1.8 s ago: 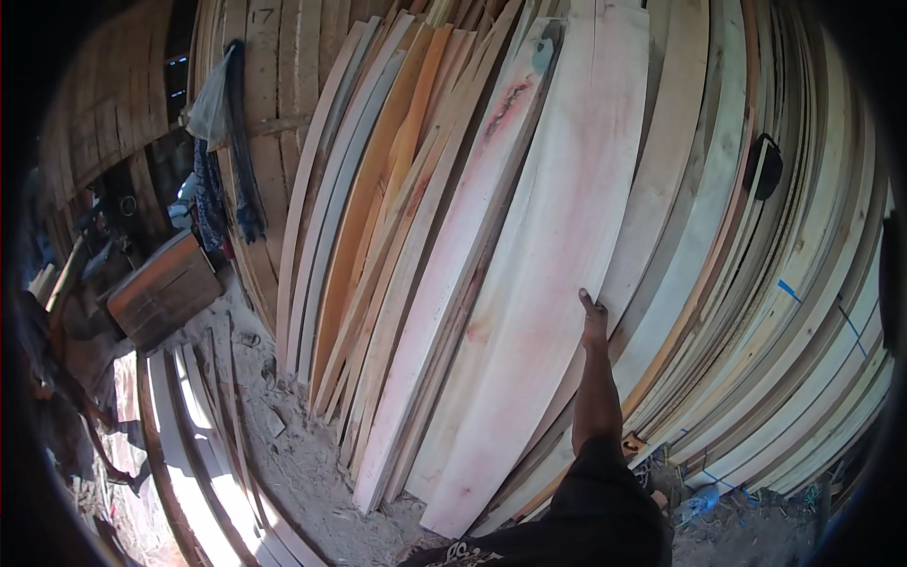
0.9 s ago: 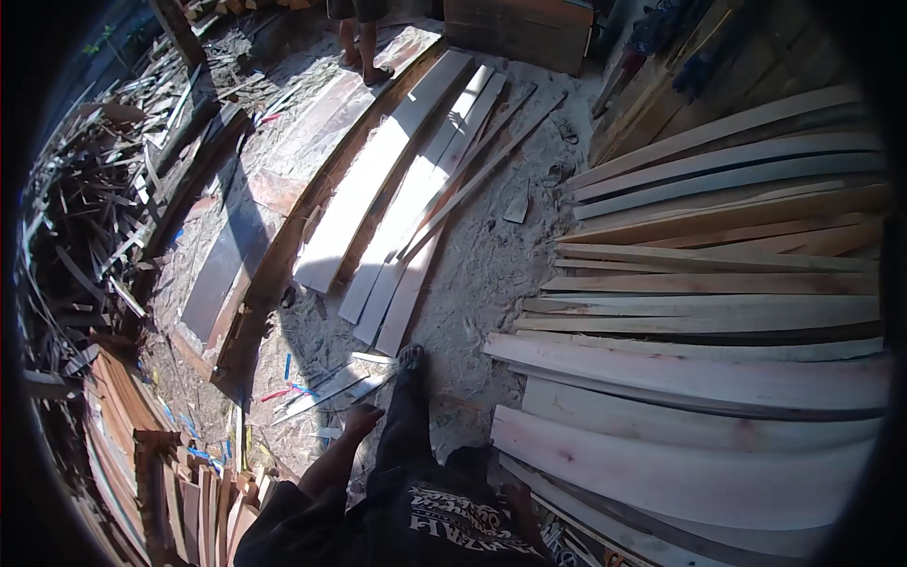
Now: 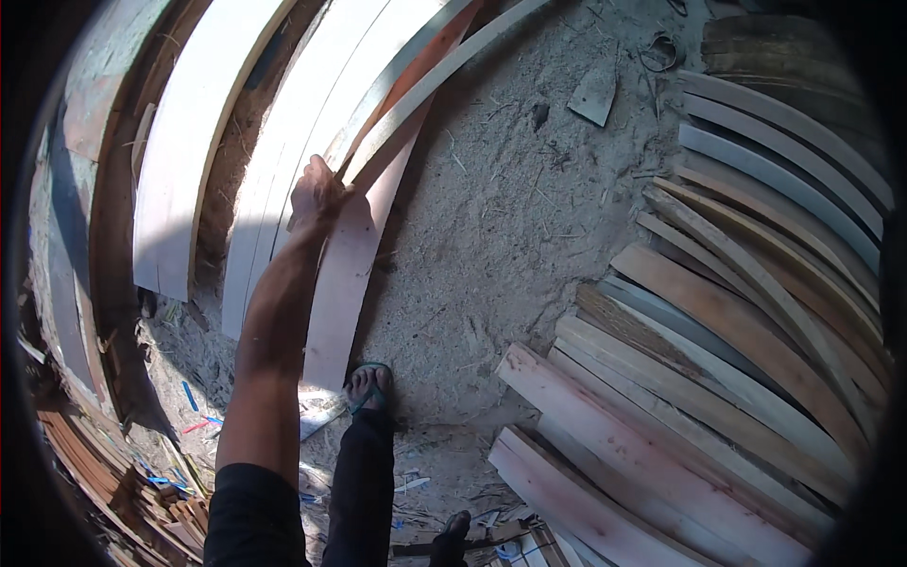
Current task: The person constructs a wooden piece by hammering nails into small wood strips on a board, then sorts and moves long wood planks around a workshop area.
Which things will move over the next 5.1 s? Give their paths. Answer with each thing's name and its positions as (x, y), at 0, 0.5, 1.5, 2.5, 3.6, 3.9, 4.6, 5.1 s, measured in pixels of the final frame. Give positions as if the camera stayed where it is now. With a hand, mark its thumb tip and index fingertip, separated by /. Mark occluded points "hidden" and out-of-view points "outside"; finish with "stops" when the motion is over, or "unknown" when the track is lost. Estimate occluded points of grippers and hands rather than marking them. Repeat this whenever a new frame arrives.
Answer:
pair of long thin wood battens: (422, 71) (755, 308) hidden hidden (791, 207) (791, 207) (791, 207) hidden
left hand: (353, 191)/(319, 174) outside/(535, 565) unknown
right hand: outside (571, 552)/(547, 515) outside (760, 531)/(740, 559) (763, 533)/(747, 557) (772, 523)/(763, 541) outside/(419, 555) outside

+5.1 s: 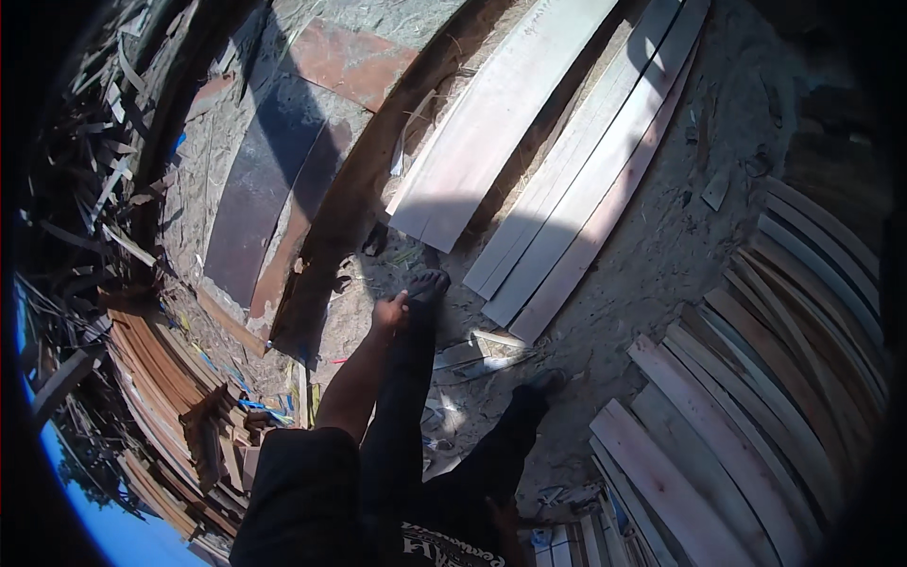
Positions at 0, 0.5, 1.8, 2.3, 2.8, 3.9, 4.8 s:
wide pale plank with a cracked end: (503, 106) (472, 142) (564, 448) (528, 475) (578, 557) outside (438, 545)
left hand: (401, 291)/(402, 301) (388, 214)/(405, 227) (527, 370)/(524, 381) (422, 399)/(440, 391) outside outside outside/(503, 566)
right hand: (487, 497)/(510, 490) (435, 478)/(444, 480) outside outside outside outside (435, 566)/(436, 556)

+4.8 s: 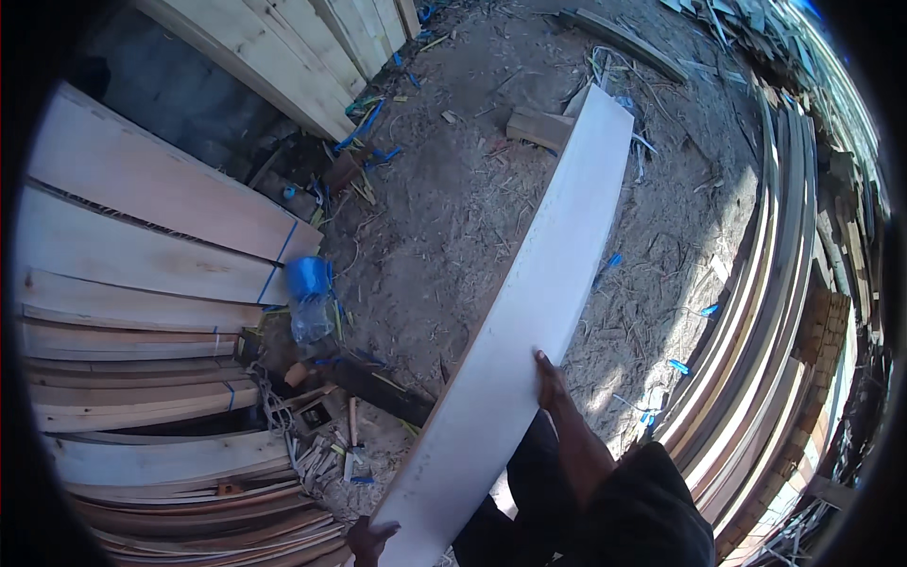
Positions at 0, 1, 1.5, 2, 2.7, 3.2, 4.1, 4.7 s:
wide pale plank with a cracked end: (517, 333) (449, 349) (396, 444) stops
small wood strip: hidden hidden hidden (318, 473) (322, 480) (358, 486) (375, 476) (380, 465)
left hand: (397, 532)/(373, 524) (455, 318)/(443, 325) (433, 454)/(440, 456) (391, 523)/(395, 519) (408, 451)/(412, 451) (389, 467)/(391, 481) (383, 461)/(387, 457) (384, 445)/(386, 439)
right hand: (531, 356)/(524, 360) (533, 256)/(536, 267) (531, 327)/(534, 314) (368, 427)/(367, 416) (336, 464)/(328, 461) (361, 458)/(360, 459) (317, 397)/(317, 397) (315, 395)/(313, 396)

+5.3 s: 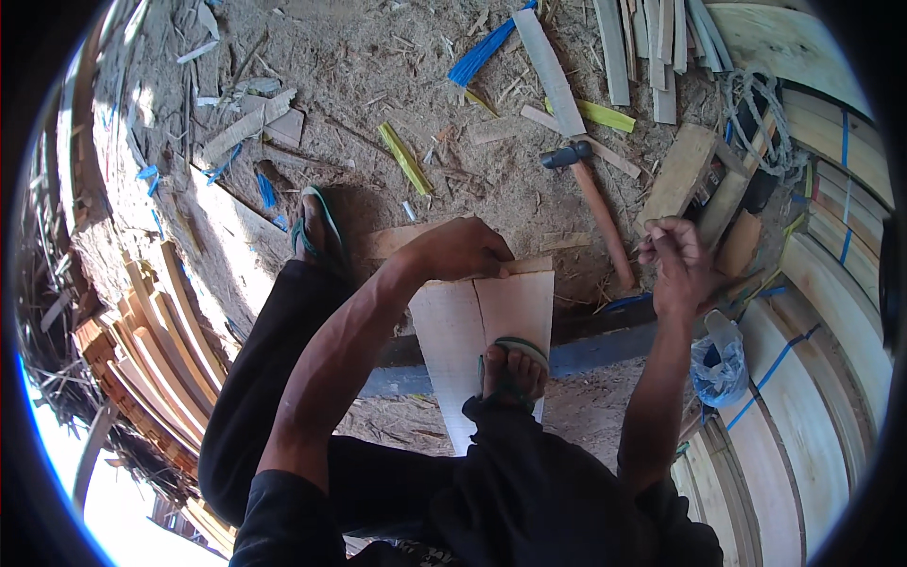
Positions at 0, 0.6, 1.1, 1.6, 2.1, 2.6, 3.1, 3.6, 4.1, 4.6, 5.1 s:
small wood strip: (489, 269) (490, 270) (475, 274) (477, 273) (493, 275) (485, 269) (470, 263) stops
wooden-handled hammer: (598, 213) (598, 213) (598, 213) (598, 213) (598, 213) (594, 227) (605, 220) (607, 242) (628, 98) (613, 238) (625, 173)
small metal nail: (642, 248) (545, 235) (532, 253) (525, 243) (526, 243) (527, 244) (528, 245) (528, 246) stops
left hand: (500, 277)/(504, 262) (501, 275)/(508, 259) (510, 273)/(513, 261) (526, 253)/(519, 244) (520, 255)/(514, 249) (528, 257)/(521, 252) (530, 263)/(529, 258) (528, 266)/(530, 259) (519, 276)/(506, 248) stops
right hand: (653, 230)/(654, 218) (543, 245)/(541, 228) (535, 245)/(542, 232) (531, 242)/(532, 233) (700, 297)/(708, 300) (592, 238)/(605, 223) (621, 247)/(608, 196) (613, 253)/(597, 208) (626, 137)/(609, 95) (607, 215)/(594, 173) (626, 178)/(617, 130)

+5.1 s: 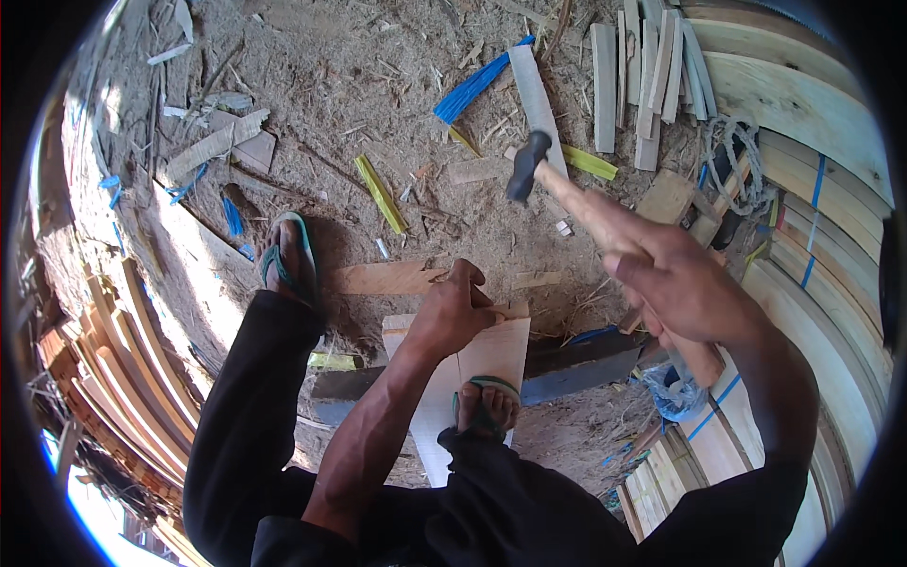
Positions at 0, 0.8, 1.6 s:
wooden-handled hammer: (616, 244) (580, 329) (538, 344)
left hand: (497, 317)/(480, 285) (402, 336)/(389, 312) (645, 266)/(647, 260)
right hand: (618, 252)/(610, 193) (585, 339)/(565, 283) (534, 350)/(550, 312)

